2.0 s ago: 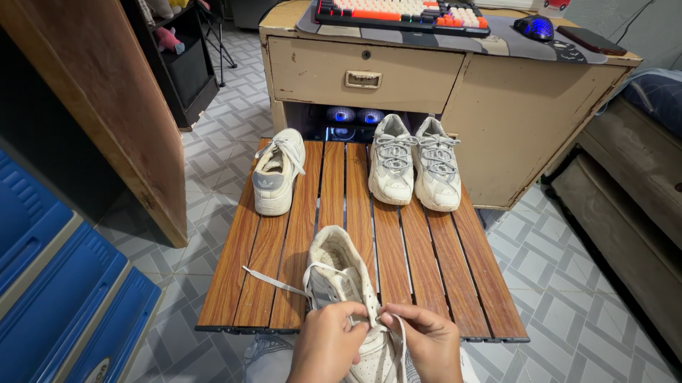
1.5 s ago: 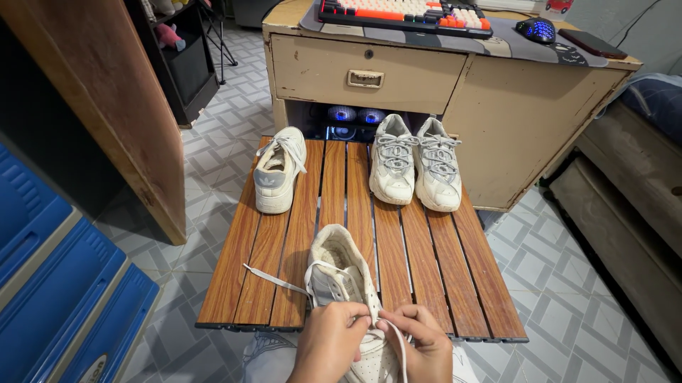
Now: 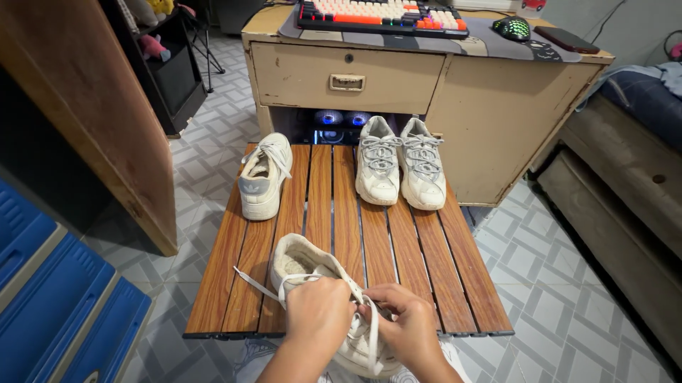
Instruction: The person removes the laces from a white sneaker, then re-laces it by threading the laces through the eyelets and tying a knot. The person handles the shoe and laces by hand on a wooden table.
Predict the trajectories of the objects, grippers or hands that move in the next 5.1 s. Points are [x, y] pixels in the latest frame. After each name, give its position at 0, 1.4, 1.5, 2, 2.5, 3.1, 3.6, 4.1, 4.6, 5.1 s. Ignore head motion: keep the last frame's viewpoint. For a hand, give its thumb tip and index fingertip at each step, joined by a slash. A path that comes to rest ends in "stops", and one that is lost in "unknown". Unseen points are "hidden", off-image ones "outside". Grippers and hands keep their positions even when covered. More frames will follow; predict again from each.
white shoelace: [369, 311] [321, 270] [343, 272] [345, 273] [351, 286] [356, 290] [361, 287] [360, 295] stops
left hand: [353, 306]/[339, 304] [300, 272]/[292, 233] [344, 287]/[333, 270] [343, 283]/[334, 276] [329, 275]/[320, 263] [339, 280]/[330, 280] [355, 294]/[349, 293] [337, 286]/[334, 277] [356, 295]/[352, 283] [342, 283]/[336, 282]
right hand: [362, 309]/[364, 292] [375, 304]/[368, 291] [376, 302]/[369, 285] [378, 303]/[374, 285] [371, 304]/[375, 290] [372, 303]/[374, 286] [372, 306]/[373, 284] [375, 308]/[373, 278] [375, 309]/[372, 292] [371, 305]/[374, 283]

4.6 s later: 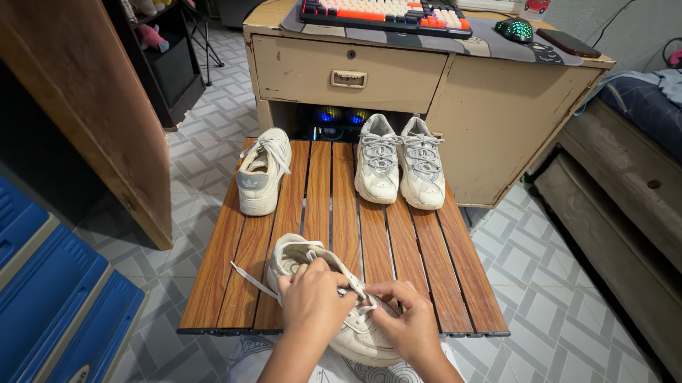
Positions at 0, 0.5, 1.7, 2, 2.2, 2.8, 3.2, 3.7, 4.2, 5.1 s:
left hand: [353, 295]/[349, 283] [339, 283]/[333, 281] [350, 297]/[340, 275] [349, 291]/[339, 278] [351, 294]/[336, 276] [357, 302]/[354, 289] [359, 302]/[355, 293] [359, 306]/[352, 290] [356, 303]/[351, 297] [353, 304]/[335, 299]
right hand: [371, 309]/[369, 292] [367, 305]/[371, 283] [378, 289]/[376, 281] [377, 303]/[366, 294] [374, 303]/[372, 293] [372, 294]/[370, 294] [371, 297]/[366, 292] [387, 300]/[371, 294] [378, 307]/[369, 296] [380, 296]/[373, 288]

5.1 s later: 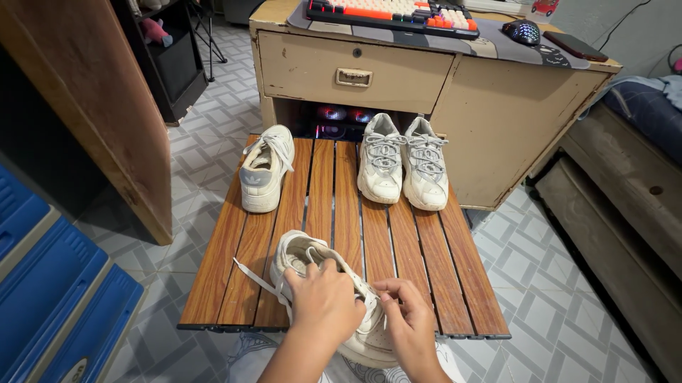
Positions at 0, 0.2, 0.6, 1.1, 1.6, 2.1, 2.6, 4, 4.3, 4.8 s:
white shoelace: [370, 303] [371, 303] [367, 299] [372, 281] [350, 245] [378, 305] [390, 308] [355, 305] stops
left hand: [358, 302]/[339, 296] [359, 303]/[342, 297] [371, 294]/[361, 306] [356, 277]/[362, 300] [133, 238]/[180, 251] [393, 307]/[391, 300] [385, 308]/[382, 300] [348, 303]/[350, 305] [348, 304]/[349, 307] [347, 305]/[344, 309]
right hand: [384, 295]/[377, 287] [385, 294]/[378, 289] [383, 291]/[375, 289] [389, 288]/[378, 288] [450, 257]/[441, 264] [403, 354]/[374, 285] [402, 320]/[388, 297] [354, 321]/[366, 320] [352, 323]/[362, 322] [350, 325]/[358, 326]

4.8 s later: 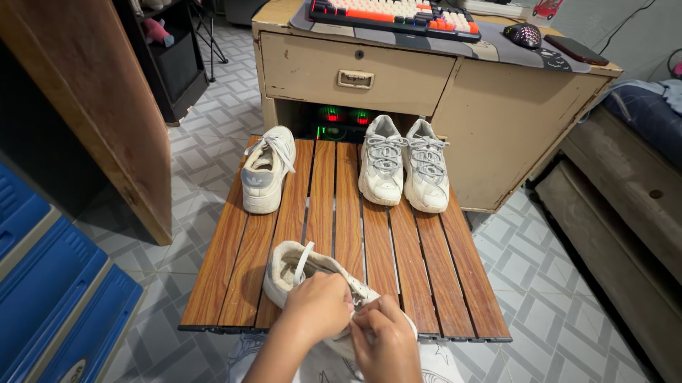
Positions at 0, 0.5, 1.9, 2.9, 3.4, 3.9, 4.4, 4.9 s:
white shoelace: [355, 306] [357, 329] [368, 244] [376, 261] [369, 253] [354, 289] [365, 305] [366, 309]
left hand: [348, 305]/[345, 309] [355, 308]/[350, 312] [365, 184]/[363, 174] [339, 312]/[342, 308] [340, 318]/[344, 311] [352, 320]/[346, 308] [357, 320]/[354, 318] [354, 318]/[352, 319]
right hand: [351, 325]/[359, 326] [366, 343]/[364, 323] [352, 281]/[356, 284] [413, 189]/[403, 196] [399, 164]/[391, 169] [374, 280]/[369, 278] [375, 318]/[365, 304] [373, 319]/[376, 304]

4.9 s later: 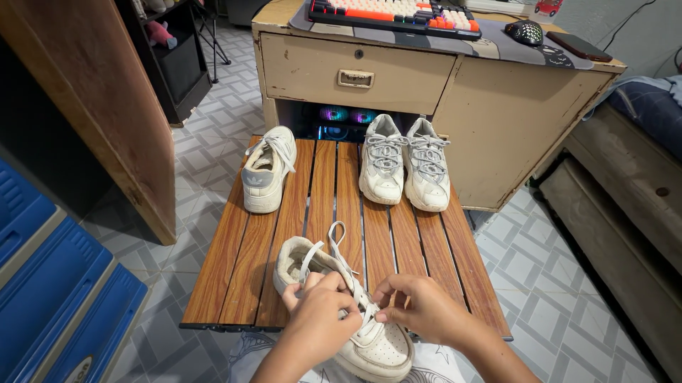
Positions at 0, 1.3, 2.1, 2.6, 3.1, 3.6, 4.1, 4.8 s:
white shoelace: [369, 311] [346, 308] [346, 313] [351, 312] [355, 312] [358, 318] stops
left hand: [357, 319]/[354, 320] [347, 339]/[344, 318] [357, 332]/[341, 319] [360, 331]/[348, 320] [353, 331]/[353, 325] [345, 327]/[347, 323] [352, 336]/[350, 328] [355, 335]/[349, 327]
right hand: [375, 320]/[378, 305] [372, 333]/[349, 319] [360, 332]/[347, 325] [364, 316]/[362, 314] [362, 321]/[349, 315] [366, 317]/[361, 307] [360, 309]/[361, 319] [371, 318]/[365, 314]

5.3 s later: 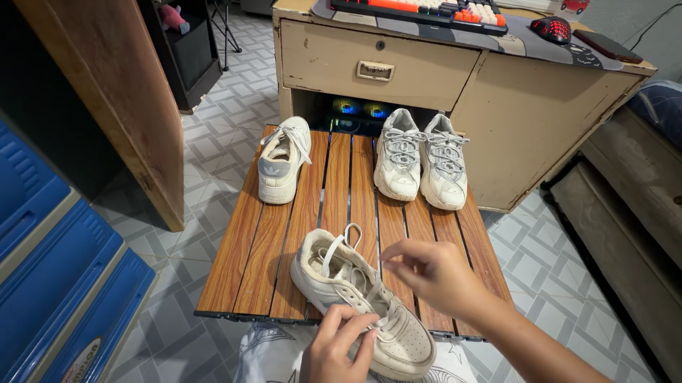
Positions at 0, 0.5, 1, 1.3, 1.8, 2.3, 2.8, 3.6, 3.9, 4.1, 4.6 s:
white shoelace: [382, 313] [386, 309] [375, 316] [372, 302] [376, 309] [383, 306] [383, 303] [396, 294] [388, 284] [390, 282] [396, 284]
left hand: [375, 333]/[373, 318] [370, 322]/[367, 318] [363, 312]/[367, 289] [370, 325]/[364, 302] [385, 330]/[370, 308] [374, 309]/[361, 301] [378, 296]/[370, 298] [384, 315]/[376, 312] [387, 336]/[376, 314] [393, 333]/[378, 313] [393, 329]/[384, 311]
right hand: [390, 270]/[386, 263] [406, 307]/[399, 295] [383, 317]/[372, 309] [389, 312]/[377, 298] [381, 295]/[375, 288] [367, 373]/[396, 289] [362, 365]/[397, 289] [413, 275]/[407, 290] [401, 260]/[392, 266] [403, 255]/[394, 257] [413, 257]/[405, 260]

